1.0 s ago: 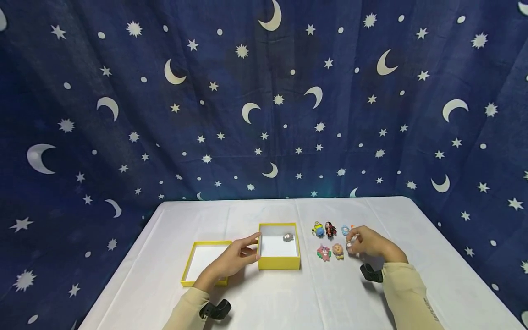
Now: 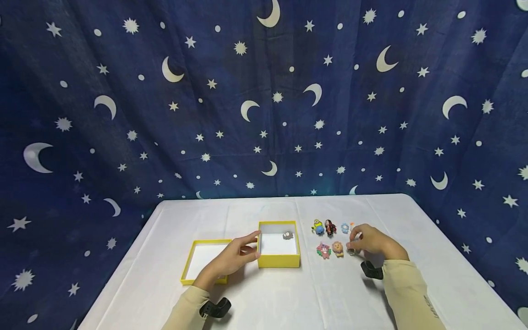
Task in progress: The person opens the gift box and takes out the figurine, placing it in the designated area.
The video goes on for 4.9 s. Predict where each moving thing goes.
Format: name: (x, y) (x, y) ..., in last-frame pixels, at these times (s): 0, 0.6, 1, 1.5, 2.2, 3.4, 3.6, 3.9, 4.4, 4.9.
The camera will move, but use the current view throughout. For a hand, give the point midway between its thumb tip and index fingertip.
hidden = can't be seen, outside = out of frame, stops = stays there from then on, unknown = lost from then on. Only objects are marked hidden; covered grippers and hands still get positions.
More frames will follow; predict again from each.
right hand: (353, 246) (347, 229) (338, 225) (325, 224) (301, 226) (286, 239) stops

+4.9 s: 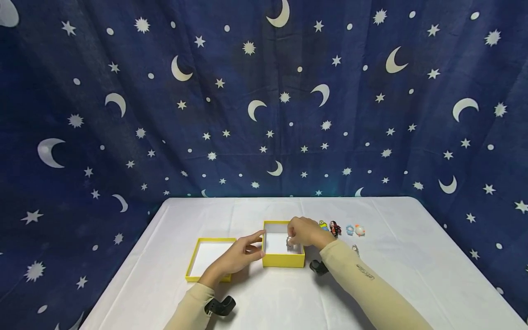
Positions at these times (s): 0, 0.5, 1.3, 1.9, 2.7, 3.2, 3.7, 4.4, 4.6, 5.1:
round gray and white figurine: (290, 242) (292, 233) (299, 229) (311, 226) (324, 216) (329, 214) (340, 210) (352, 225) (353, 229) (358, 240)
right hand: (292, 243) (293, 235) (299, 229) (310, 229) (322, 215) (326, 212) (336, 212) (350, 229) (352, 233) (360, 244)

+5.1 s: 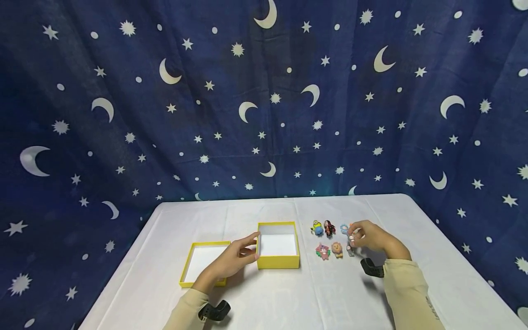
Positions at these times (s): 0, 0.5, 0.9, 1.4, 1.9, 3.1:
round gray and white figurine: (352, 238) (360, 244) stops
right hand: (354, 242) (362, 248) (363, 250) (363, 251) (363, 251) (365, 235)

